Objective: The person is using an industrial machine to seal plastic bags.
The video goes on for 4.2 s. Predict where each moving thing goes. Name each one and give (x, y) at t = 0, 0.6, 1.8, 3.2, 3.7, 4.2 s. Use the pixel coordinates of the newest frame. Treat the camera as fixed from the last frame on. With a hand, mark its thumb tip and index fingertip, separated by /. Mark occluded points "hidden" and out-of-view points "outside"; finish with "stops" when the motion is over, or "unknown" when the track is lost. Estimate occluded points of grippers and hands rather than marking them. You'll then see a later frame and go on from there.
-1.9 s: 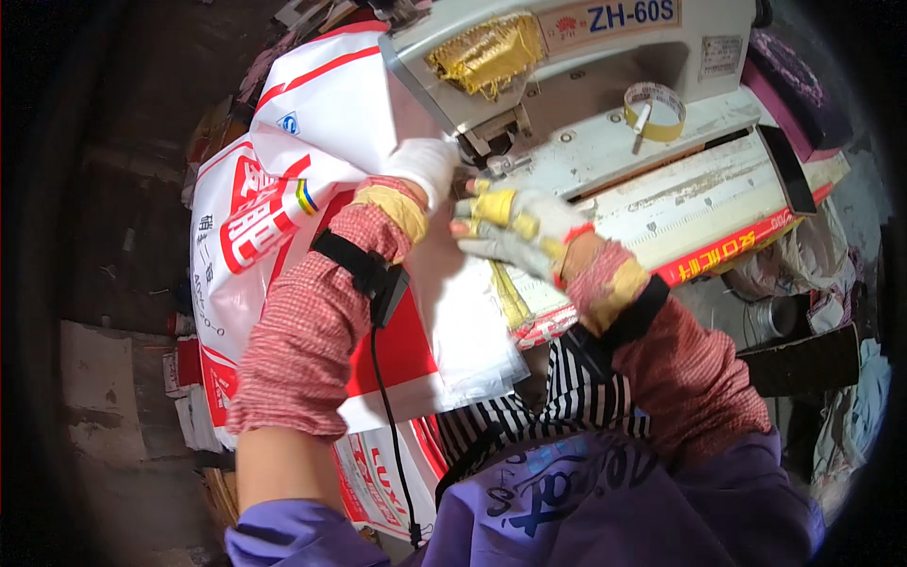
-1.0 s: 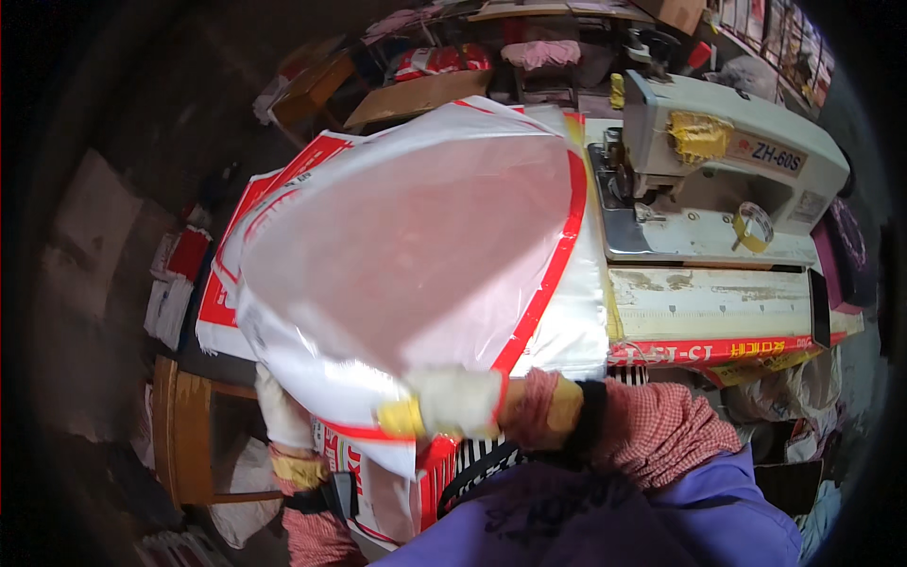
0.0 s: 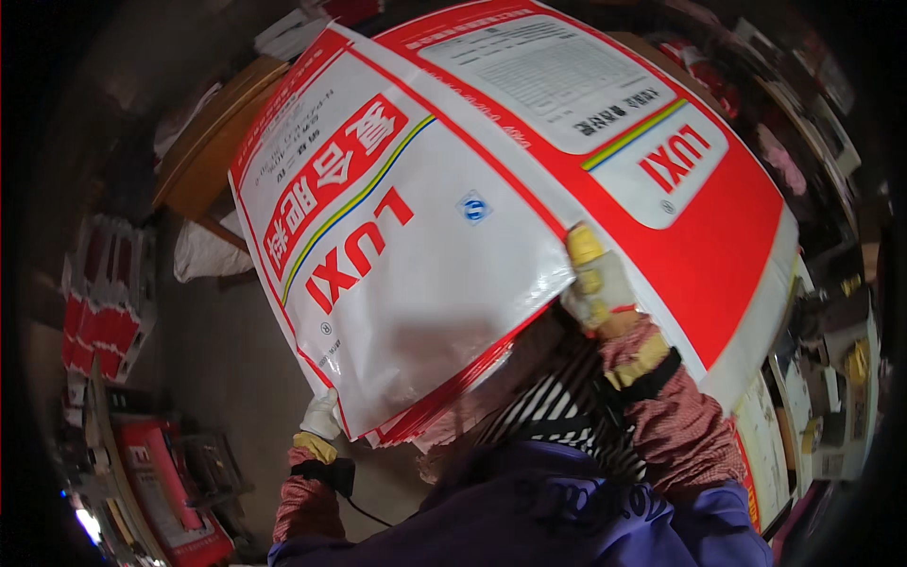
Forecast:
red and white LUXI plastic bag: (390, 241) (410, 283) (772, 429) stops
red and white LUXI plastic bag: (631, 156) (631, 156) (627, 163) (582, 176) (542, 202) (600, 165)
left hand: (334, 387)/(342, 379) (372, 418)/(368, 418) (730, 346)/(737, 317) (565, 471)/(574, 467) (791, 294)/(791, 293) (847, 204)/(840, 190)
right hand: (570, 265)/(564, 241) (524, 267)/(516, 283) (778, 365)/(776, 354) (793, 288)/(786, 277) (729, 282)/(732, 258) (663, 287)/(675, 241)

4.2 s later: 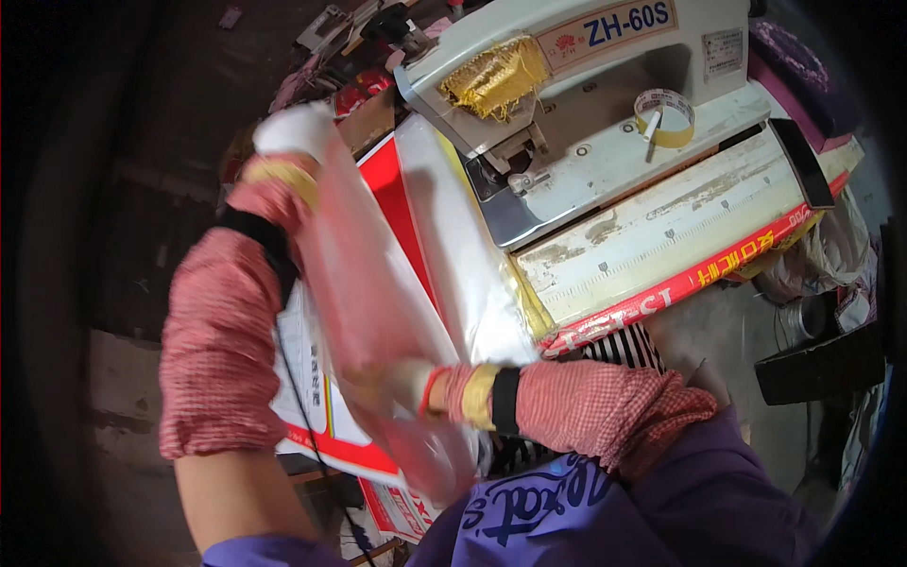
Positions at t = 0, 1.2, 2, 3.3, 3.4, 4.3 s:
red and white LUXI plastic bag: (361, 326) (374, 349) (461, 371) (369, 311) (385, 280) (385, 247)
left hand: (321, 121)/(316, 127) (256, 114)/(249, 115) (464, 185)/(473, 180) (485, 272)/(469, 276) (422, 398)/(385, 344) (447, 444)/(432, 423)
right hand: (379, 409)/(348, 393) (421, 348)/(431, 324) (631, 392)/(626, 362) (515, 222)/(518, 223) (510, 225)/(513, 234) (545, 261)/(559, 272)

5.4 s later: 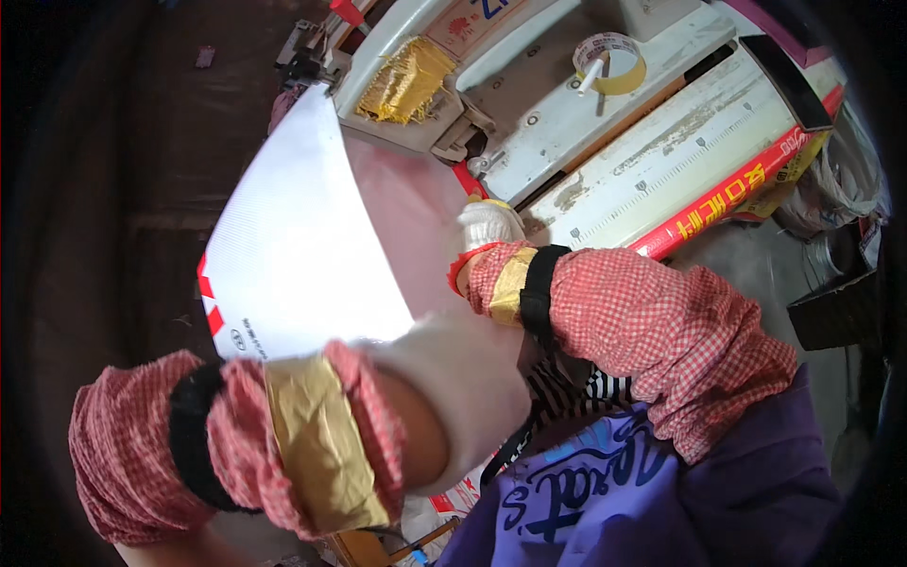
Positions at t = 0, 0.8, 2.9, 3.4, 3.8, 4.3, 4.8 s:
red and white LUXI plastic bag: (333, 248) (343, 266) (408, 475) (480, 444) (474, 464) (434, 489) (434, 489)
left hand: (482, 395)/(501, 377) (510, 393)/(523, 366) (519, 524)/(527, 520) (573, 503)/(574, 501) (549, 501)/(552, 503) (415, 392)/(397, 385) (446, 270)/(439, 262)
right hand: (469, 222)/(477, 226) (504, 226)/(503, 221) (446, 394)/(424, 391) (492, 343)/(497, 345) (483, 367)/(485, 361) (432, 298)/(438, 300) (452, 254)/(461, 242)

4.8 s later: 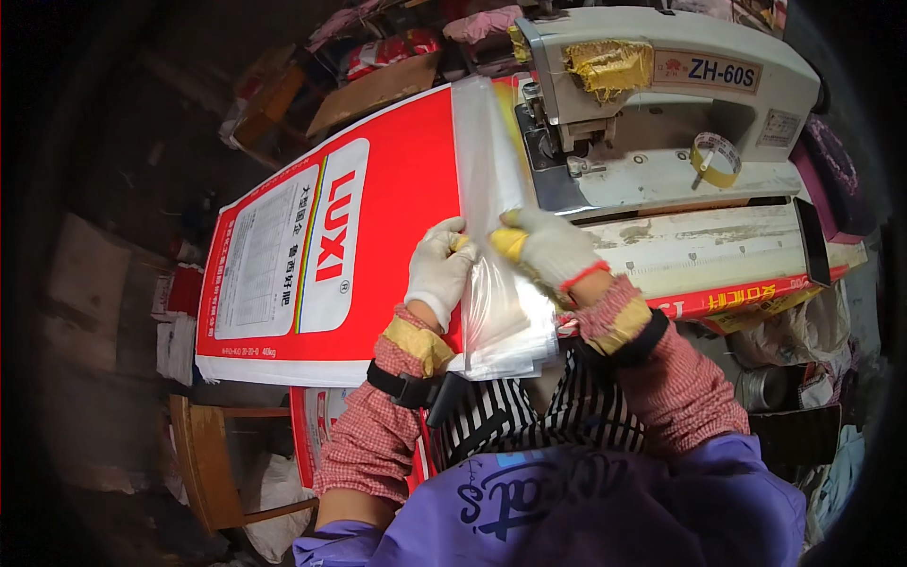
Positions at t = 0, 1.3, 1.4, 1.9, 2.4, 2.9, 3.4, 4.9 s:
red and white LUXI plastic bag: (354, 248) (330, 286) (348, 306) (341, 312) (344, 260) (370, 285) (351, 305) (436, 260)
left hand: (475, 246)/(468, 235) (436, 302)/(447, 285) (445, 179)/(451, 146) (440, 107)/(436, 101) outside outside (340, 21)/(331, 18) (482, 56)/(482, 47)
right hand: (504, 232)/(511, 227) (423, 203)/(413, 196) (392, 242)/(396, 202) (374, 278)/(380, 253) (486, 362)/(478, 351) (578, 250)/(594, 207) (503, 265)/(505, 253) (561, 201)/(561, 201)

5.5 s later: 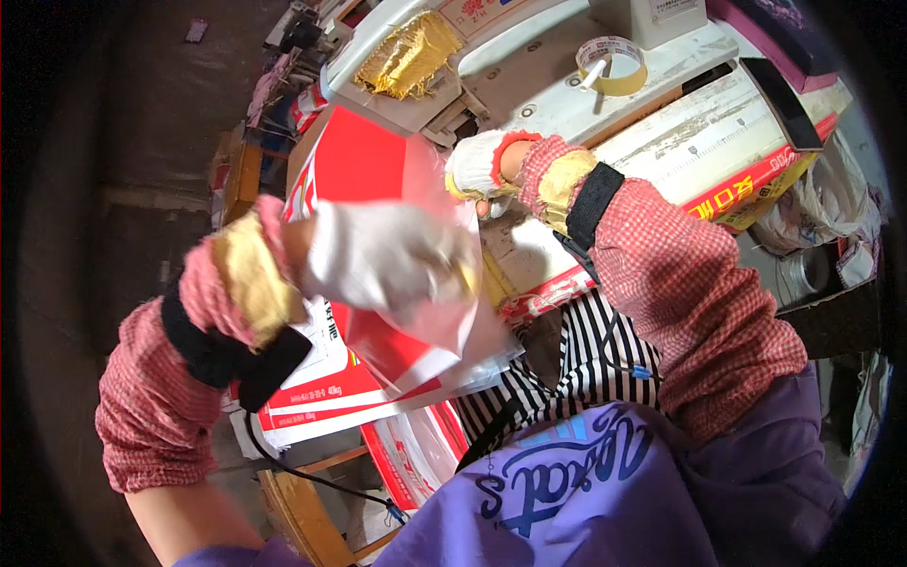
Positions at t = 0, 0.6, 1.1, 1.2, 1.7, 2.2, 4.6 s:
red and white LUXI plastic bag: (368, 291) (361, 286) (355, 265) (342, 248) (365, 245) (362, 228) (329, 436)
left hand: (438, 289)/(449, 298) (504, 446)/(505, 441) (416, 442)/(399, 411) (392, 435)/(378, 402) (404, 401)/(399, 376) (485, 361)/(493, 342) (411, 530)/(417, 517)
right hand: (473, 203)/(473, 200) (480, 259)/(482, 243) (465, 222)/(469, 208) (454, 223)/(460, 209) (477, 237)/(483, 237) (494, 262)/(500, 264) (382, 344)/(373, 335)

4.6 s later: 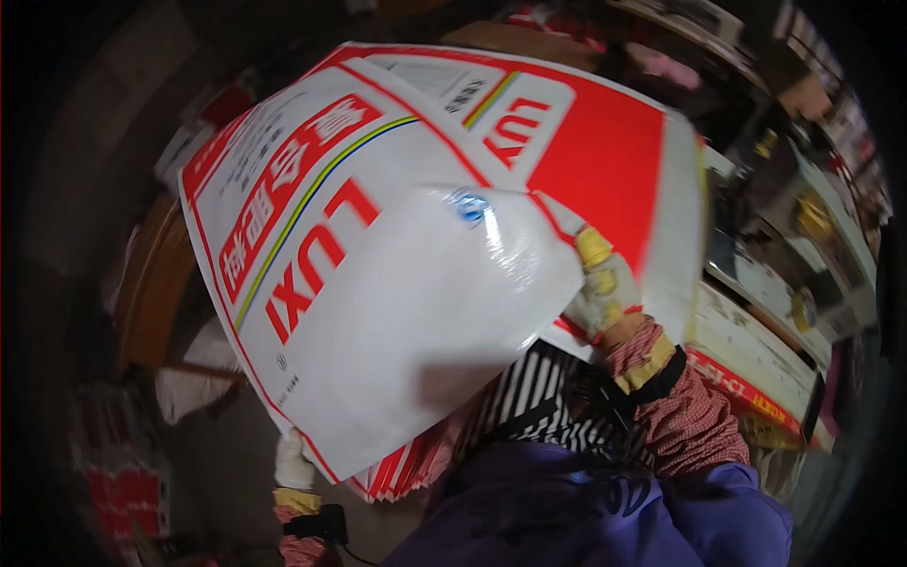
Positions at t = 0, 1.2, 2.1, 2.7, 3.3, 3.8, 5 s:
red and white LUXI plastic bag: (376, 262) (352, 355) (412, 342) stops
red and white LUXI plastic bag: (560, 142) (560, 142) (560, 142) (543, 162) (550, 148) (550, 160) (525, 199)
left hand: (295, 429)/(308, 417) (360, 483)/(362, 482) (443, 316)/(429, 289) (638, 247)/(635, 229) (631, 193)/(628, 186) (543, 386)/(553, 374) (689, 74)/(681, 65)
right hand: (569, 257)/(559, 237) (425, 332)/(415, 332) (692, 281)/(673, 265) (668, 260)/(656, 258) (626, 254)/(649, 218) (690, 180)/(692, 177) (511, 275)/(494, 245)

